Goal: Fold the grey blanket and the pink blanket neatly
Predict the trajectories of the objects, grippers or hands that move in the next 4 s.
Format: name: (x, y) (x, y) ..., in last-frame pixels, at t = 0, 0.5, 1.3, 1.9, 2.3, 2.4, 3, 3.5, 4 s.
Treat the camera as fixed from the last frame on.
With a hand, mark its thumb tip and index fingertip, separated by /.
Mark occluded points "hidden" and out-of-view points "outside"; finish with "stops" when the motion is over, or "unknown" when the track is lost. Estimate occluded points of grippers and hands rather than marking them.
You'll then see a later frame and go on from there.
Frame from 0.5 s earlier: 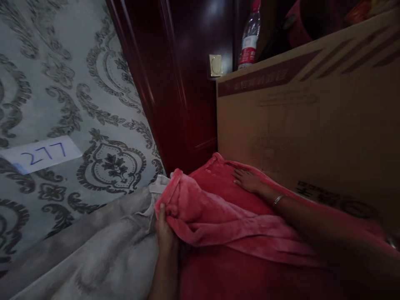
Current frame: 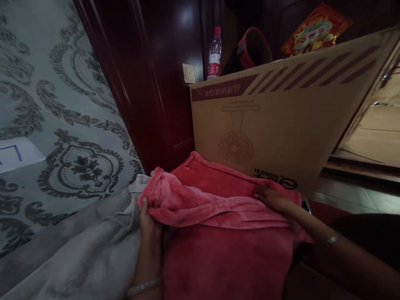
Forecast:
pink blanket: (222, 221) (225, 227) (220, 212) (232, 226) (234, 222) (234, 221) (235, 223) stops
grey blanket: (84, 250) (84, 250) (101, 241) (100, 246) (112, 238) stops
right hand: (253, 195)/(247, 192) (180, 227)/(172, 197) (197, 177)/(196, 171) (233, 186)/(229, 180) (264, 180)/(265, 178) (265, 183)/(263, 180) (266, 199)/(258, 194) (286, 187)/(280, 183) (232, 184)/(226, 178)

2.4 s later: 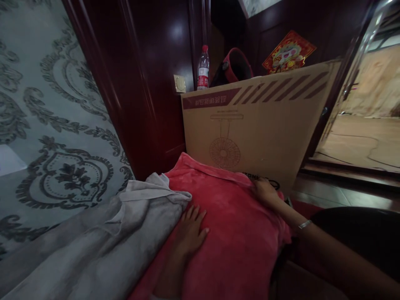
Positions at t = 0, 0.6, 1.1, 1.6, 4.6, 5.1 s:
pink blanket: (225, 225) (225, 226) (226, 227) (228, 229) (233, 191) (233, 191)
grey blanket: (100, 245) (100, 245) (100, 245) (100, 245) outside outside
right hand: (252, 186)/(251, 183) (254, 201)/(247, 197) (271, 188)/(265, 186) (223, 188)/(218, 182) (269, 269)/(251, 252) (202, 210)/(198, 208)

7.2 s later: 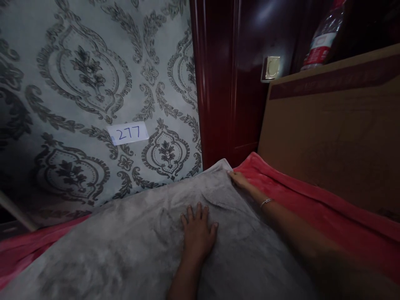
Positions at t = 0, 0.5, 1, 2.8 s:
grey blanket: (172, 242) (168, 246) (183, 255) outside
left hand: (214, 223)/(206, 207) (216, 223)/(208, 207) (216, 222)/(207, 206) (140, 293)/(139, 265)
right hand: (227, 172)/(229, 179) (228, 174)/(229, 174) (247, 193)/(252, 199) (282, 261)/(265, 234)

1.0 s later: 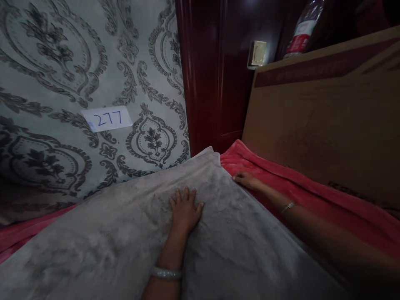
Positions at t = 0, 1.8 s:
grey blanket: (172, 233) (181, 296)
left hand: (202, 203)/(194, 191) (132, 267)/(129, 245)
right hand: (230, 177)/(234, 181) (254, 228)/(243, 209)

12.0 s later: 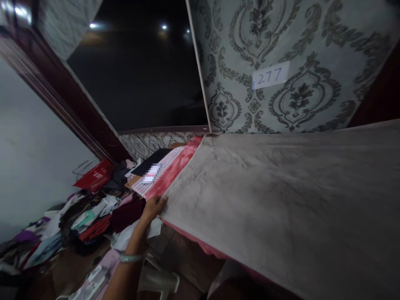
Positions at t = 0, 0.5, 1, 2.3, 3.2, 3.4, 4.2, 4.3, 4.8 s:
grey blanket: (281, 204) (292, 208) (277, 210) (275, 198) stops
left hand: (167, 195)/(163, 204) (181, 172)/(179, 178) (199, 156)/(194, 154) (242, 154)/(239, 148) (262, 156)/(260, 149) (263, 156)/(261, 149) unknown

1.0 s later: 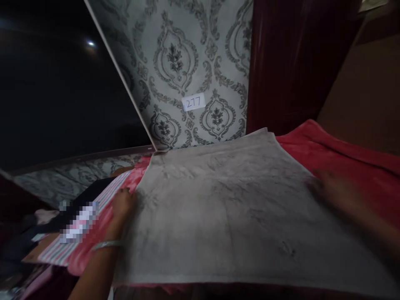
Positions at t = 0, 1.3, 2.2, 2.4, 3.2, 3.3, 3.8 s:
grey blanket: (225, 212) (222, 202) stops
left hand: (148, 183)/(143, 181) (190, 170)/(187, 165) (206, 168)/(204, 162) (206, 168)/(205, 162) unknown
right hand: (298, 175)/(300, 171) (243, 164)/(241, 157) (285, 157)/(289, 154) (252, 164)/(252, 158) (237, 182)/(236, 173) (237, 181)/(236, 172) (239, 177)/(238, 167)

